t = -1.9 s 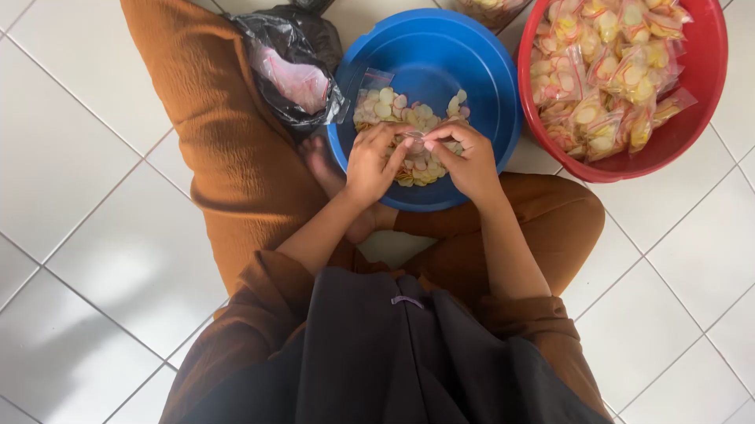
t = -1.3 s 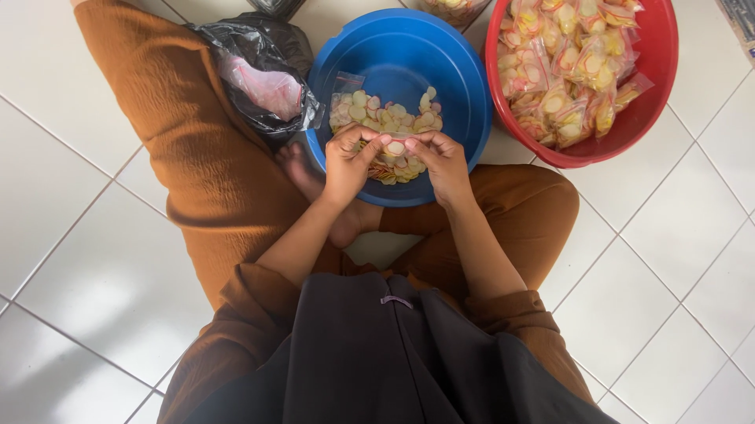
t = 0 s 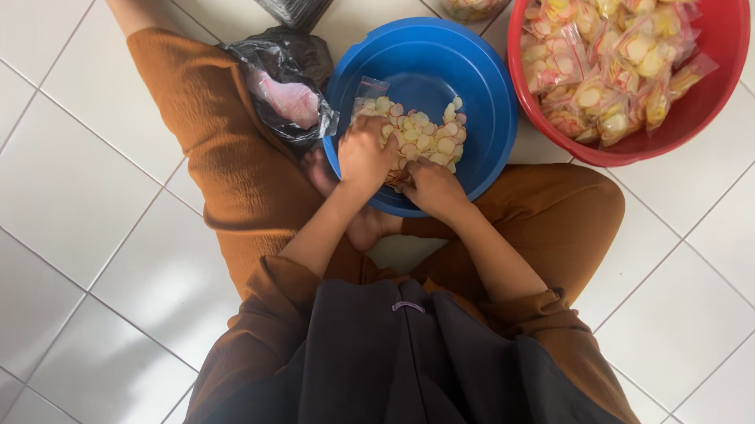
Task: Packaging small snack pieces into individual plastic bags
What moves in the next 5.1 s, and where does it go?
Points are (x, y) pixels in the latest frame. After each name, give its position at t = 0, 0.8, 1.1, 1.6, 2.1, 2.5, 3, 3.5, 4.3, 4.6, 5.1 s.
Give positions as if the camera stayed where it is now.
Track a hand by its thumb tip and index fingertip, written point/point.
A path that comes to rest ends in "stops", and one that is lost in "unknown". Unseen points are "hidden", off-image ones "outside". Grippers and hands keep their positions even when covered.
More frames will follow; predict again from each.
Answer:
small clear zip bag: (370, 93) (391, 114) (413, 144) (423, 142) (397, 142) (409, 152) (386, 139) (371, 130) (397, 143) stops
left hand: (391, 136)/(386, 124) (389, 114)/(388, 110) (410, 133)/(410, 124) (437, 140)/(406, 117) (416, 143)/(396, 121) (418, 150)/(417, 130) (401, 130)/(386, 113) (390, 129)/(366, 105) (411, 148)/(395, 129) stops
right hand: (402, 184)/(406, 175) (418, 153)/(423, 139) (416, 143)/(419, 138) (429, 139)/(436, 150) (434, 144)/(435, 132) (416, 151)/(420, 149) (430, 135)/(426, 127) (386, 177)/(385, 173) (426, 170)/(424, 172) (416, 169)/(421, 173) (407, 188)/(425, 181)

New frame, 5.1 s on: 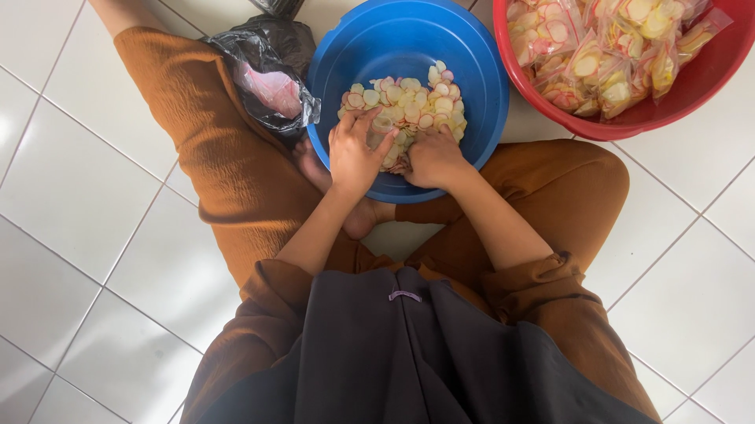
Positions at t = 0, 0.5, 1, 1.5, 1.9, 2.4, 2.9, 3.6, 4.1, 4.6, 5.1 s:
left hand: (396, 132)/(377, 109) (405, 143)/(385, 112) (405, 153)/(393, 120) (405, 156)/(395, 121) (404, 156)/(394, 121) (405, 156)/(394, 122) (404, 154)/(393, 119) (401, 145)/(387, 115) (408, 153)/(396, 120) stops
right hand: (400, 173)/(419, 165) (418, 136)/(414, 129) (417, 133)/(417, 120) (406, 138)/(410, 130) (413, 128)/(409, 121) (408, 135)/(402, 119) (431, 137)/(437, 127) (424, 138)/(418, 124) (413, 120)/(414, 106) (423, 148)/(417, 133) (408, 158)/(411, 143)

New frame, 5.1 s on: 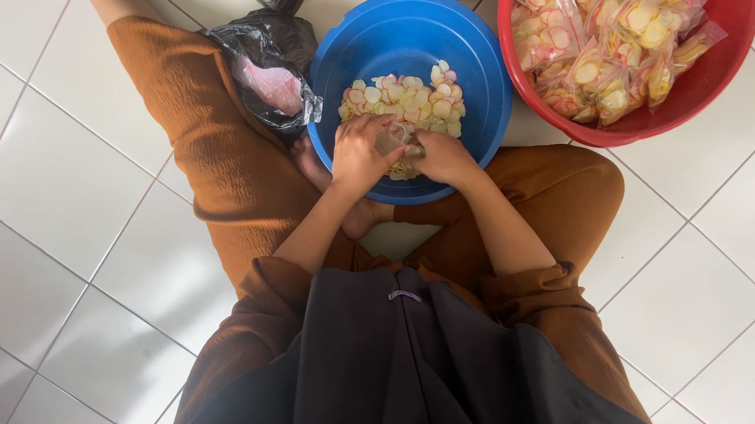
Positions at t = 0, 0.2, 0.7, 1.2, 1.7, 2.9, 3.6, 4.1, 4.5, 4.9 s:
bunch of round snack chips: hidden (423, 136) (423, 121) (417, 126) (416, 130) hidden hidden hidden hidden hidden
right hand: (408, 158)/(411, 143) (418, 140)/(412, 131) (417, 126)/(418, 110) (416, 127)/(415, 110) (415, 131)/(407, 116) (430, 128)/(420, 115) (414, 158)/(417, 134) (418, 142)/(408, 117) (419, 142)/(400, 111) (431, 135)/(422, 114)

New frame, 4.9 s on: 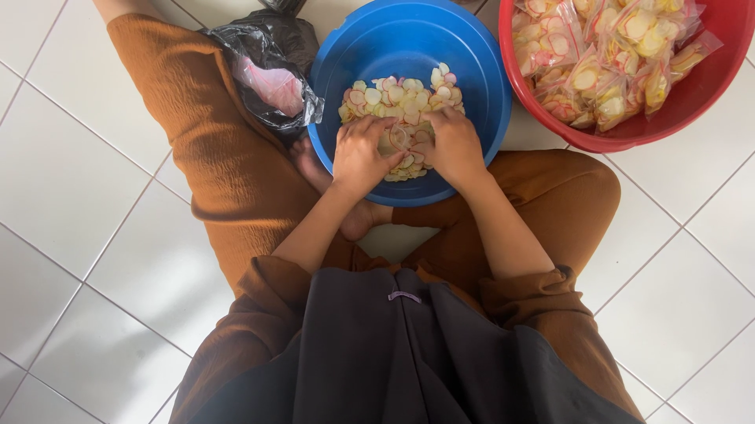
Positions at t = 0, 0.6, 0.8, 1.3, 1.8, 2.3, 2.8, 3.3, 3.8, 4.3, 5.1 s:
small clear zip bag: (395, 140) (393, 138) (392, 139) (392, 139) (393, 140) (386, 130) (377, 109) (379, 132) (382, 137) (392, 144) (398, 149)
bunch of round snack chips: hidden hidden hidden hidden hidden hidden hidden (421, 133) (425, 126) (433, 114) (417, 129)
left hand: (402, 155)/(393, 121) (403, 153)/(393, 120) (403, 153)/(393, 120) (401, 154)/(393, 120) (402, 153)/(393, 120) (405, 141)/(389, 108) (351, 91)/(378, 70) (379, 109)/(391, 109) (383, 108)/(394, 115) (408, 145)/(406, 136) (423, 157)/(421, 136)
right hand: (430, 137)/(422, 116) (410, 157)/(409, 150) (420, 142)/(419, 137) (416, 135)/(412, 125) (422, 131)/(409, 114) (431, 124)/(454, 87) (400, 171)/(405, 147) (413, 148)/(413, 130) (412, 136)/(418, 120) (431, 108)/(431, 97) (401, 133)/(400, 124)

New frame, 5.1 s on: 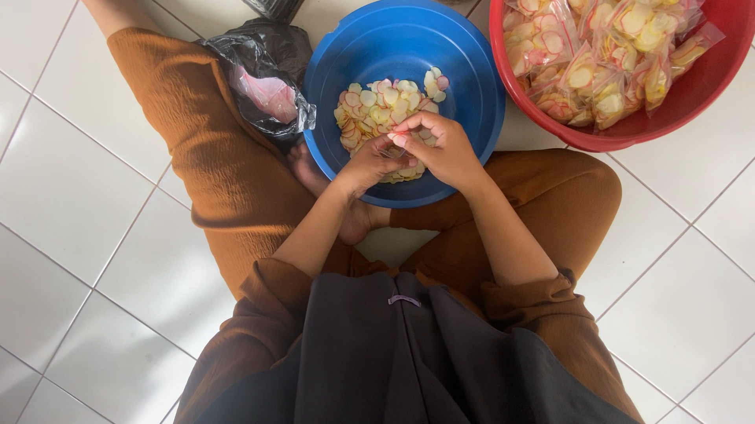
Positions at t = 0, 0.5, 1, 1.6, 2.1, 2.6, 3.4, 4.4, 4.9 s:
small clear zip bag: (395, 154) (395, 154) (395, 154) (394, 154) (394, 154) (397, 147) (388, 138) (396, 150) (394, 150)
left hand: (420, 162)/(418, 141) (418, 165)/(417, 144) (419, 166)/(419, 146) (418, 166)/(415, 148) (416, 167)/(414, 147) (387, 123)/(395, 123) (413, 142)/(394, 137) (413, 159)/(400, 149) (415, 157)/(405, 147)
right hand: (395, 140)/(394, 131) (395, 142)/(394, 132) (390, 143)/(392, 134) (393, 137)/(393, 130) (404, 154)/(402, 147) (425, 125)/(420, 114) (414, 148)/(410, 133) (398, 135)/(398, 116) (403, 132)/(396, 125)

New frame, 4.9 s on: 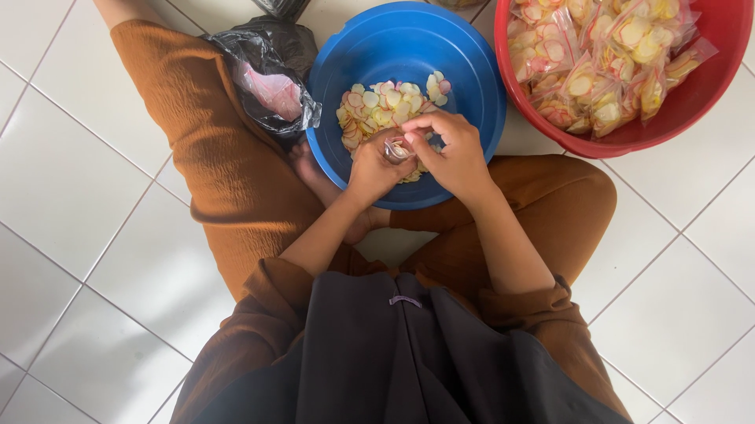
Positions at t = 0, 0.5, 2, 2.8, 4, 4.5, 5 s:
small clear zip bag: (398, 151) (392, 131) hidden hidden hidden hidden hidden
small clear zip bag, empty: hidden hidden hidden hidden (399, 130) (405, 154) (395, 140)
left hand: (418, 159)/(408, 148) (407, 157)/(367, 98) (313, 117)/(314, 115) (274, 80)/(271, 82) (375, 151)/(367, 120) (414, 181)/(415, 129) (409, 159)/(398, 118)
right hand: (408, 133)/(402, 127) (409, 130)/(411, 131) (419, 162)/(419, 157) (422, 162)/(428, 149) (425, 128)/(422, 114) (409, 151)/(414, 122) (419, 133)/(417, 123)

